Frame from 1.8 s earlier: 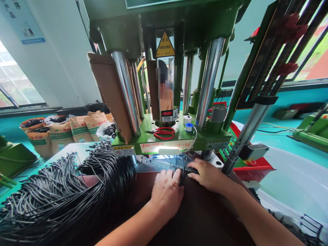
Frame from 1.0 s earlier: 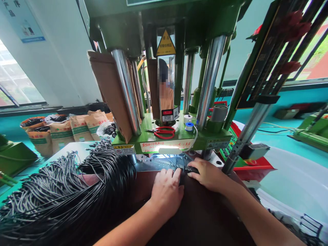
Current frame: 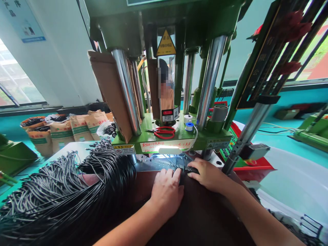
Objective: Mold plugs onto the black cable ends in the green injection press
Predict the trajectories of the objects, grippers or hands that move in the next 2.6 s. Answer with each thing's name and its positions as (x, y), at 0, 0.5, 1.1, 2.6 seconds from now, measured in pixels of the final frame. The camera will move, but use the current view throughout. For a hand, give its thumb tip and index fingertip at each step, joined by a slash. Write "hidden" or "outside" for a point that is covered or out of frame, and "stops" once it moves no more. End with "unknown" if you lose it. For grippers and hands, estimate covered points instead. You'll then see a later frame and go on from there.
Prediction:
right hand: (190, 173)/(188, 167) (191, 174)/(188, 167) (190, 172)/(188, 166) (187, 160)/(184, 157)

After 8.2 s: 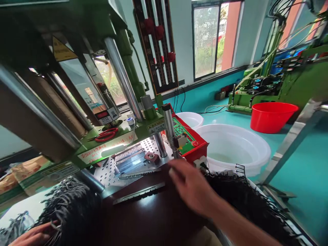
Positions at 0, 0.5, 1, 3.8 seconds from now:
right hand: (172, 174)/(168, 165) (73, 216)/(86, 216) (45, 235)/(61, 219) unknown

